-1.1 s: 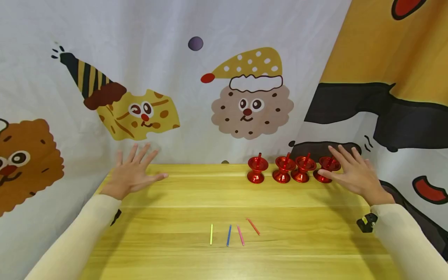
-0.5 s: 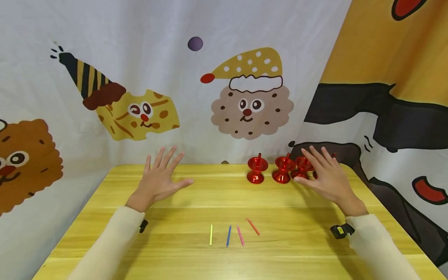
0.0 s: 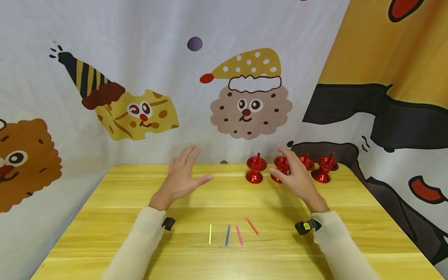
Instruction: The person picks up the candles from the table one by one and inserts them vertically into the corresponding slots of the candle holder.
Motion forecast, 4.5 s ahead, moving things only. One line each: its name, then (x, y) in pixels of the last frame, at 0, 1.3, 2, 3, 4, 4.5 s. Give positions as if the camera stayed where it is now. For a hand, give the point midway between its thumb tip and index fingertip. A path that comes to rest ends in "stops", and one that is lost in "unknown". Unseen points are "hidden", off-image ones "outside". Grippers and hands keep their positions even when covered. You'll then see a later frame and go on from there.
shiny red candle holder: (255, 169) (256, 168) (252, 170) (227, 184) (220, 190) (219, 192)
right hand: (276, 159) (263, 163) (262, 165) (245, 175) (254, 211) (256, 228)

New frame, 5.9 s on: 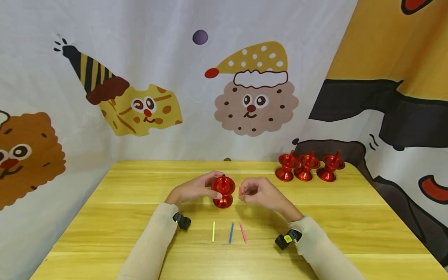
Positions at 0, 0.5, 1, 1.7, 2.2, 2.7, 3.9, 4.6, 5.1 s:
shiny red candle holder: (223, 191) (223, 191) (223, 191) (223, 191) (223, 191) (223, 191) (223, 191) (213, 188) (200, 184)
thin red candle: (242, 191) (232, 170) (227, 167) (224, 173) (224, 172) (224, 172) (223, 172) (212, 169) (198, 167)
left hand: (226, 187) (226, 187) (226, 186) (227, 186) (227, 186) (227, 186) (226, 186) (215, 183) (202, 180)
right hand: (243, 199) (232, 176) (226, 171) (224, 174) (224, 174) (224, 174) (224, 174) (254, 160) (288, 154)

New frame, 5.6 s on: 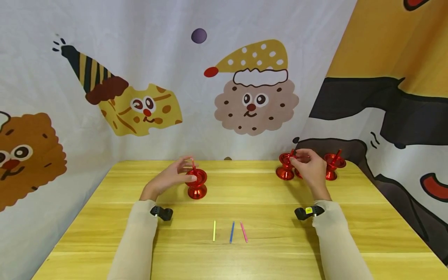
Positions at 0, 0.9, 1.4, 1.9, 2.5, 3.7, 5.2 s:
shiny red candle holder: (286, 166) (286, 166) (271, 172) (253, 181) (234, 186) stops
thin pink candle: (244, 233) (244, 233) (244, 233) (244, 233) (244, 233) (243, 227) (236, 165)
left hand: (195, 166) (227, 153) (247, 174) (241, 177) (237, 176) stops
right hand: (296, 155) (291, 158) (278, 165) (265, 172) (248, 183) (251, 230) (237, 164)

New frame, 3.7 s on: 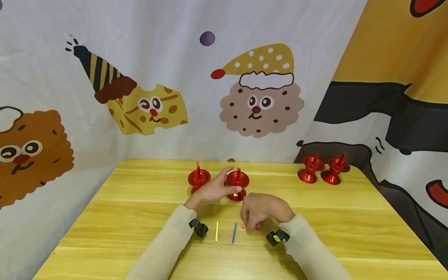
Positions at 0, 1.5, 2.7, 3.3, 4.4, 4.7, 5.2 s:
shiny red candle holder: (237, 185) (237, 185) (238, 184) (233, 182) (229, 180) stops
thin pink candle: (246, 228) (240, 166) (239, 165) (234, 164) (228, 160) stops
left hand: (238, 176) (239, 176) (240, 177) (236, 176) (229, 163) (228, 154) (234, 153)
right hand: (254, 231) (241, 165) (244, 163) (289, 150) (321, 158) (320, 161) (316, 163)

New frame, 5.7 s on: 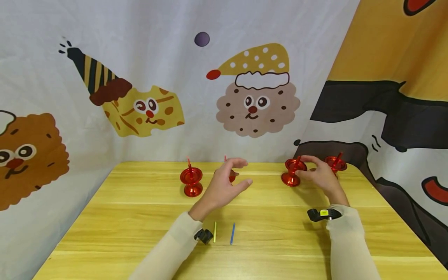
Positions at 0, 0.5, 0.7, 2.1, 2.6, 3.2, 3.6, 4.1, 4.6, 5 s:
shiny red candle holder: (293, 171) (280, 177) (274, 178) (251, 186) stops
left hand: (250, 172) (254, 179) (255, 182) (248, 182) stops
right hand: (300, 164) (286, 170) (280, 171) (255, 179) (254, 180) (258, 199) (236, 234) (234, 238) (241, 236) (243, 235)

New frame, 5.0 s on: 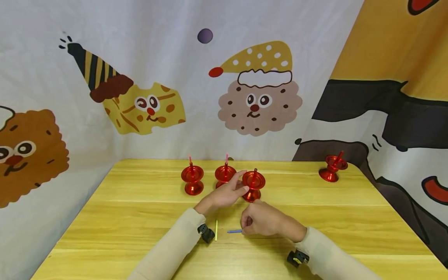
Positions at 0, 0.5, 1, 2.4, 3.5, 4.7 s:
thin blue candle: (235, 231) (247, 220) (256, 187) (263, 157) (257, 165) (261, 160)
right hand: (244, 234) (257, 223) (262, 191) (261, 164) (257, 169) (263, 167)

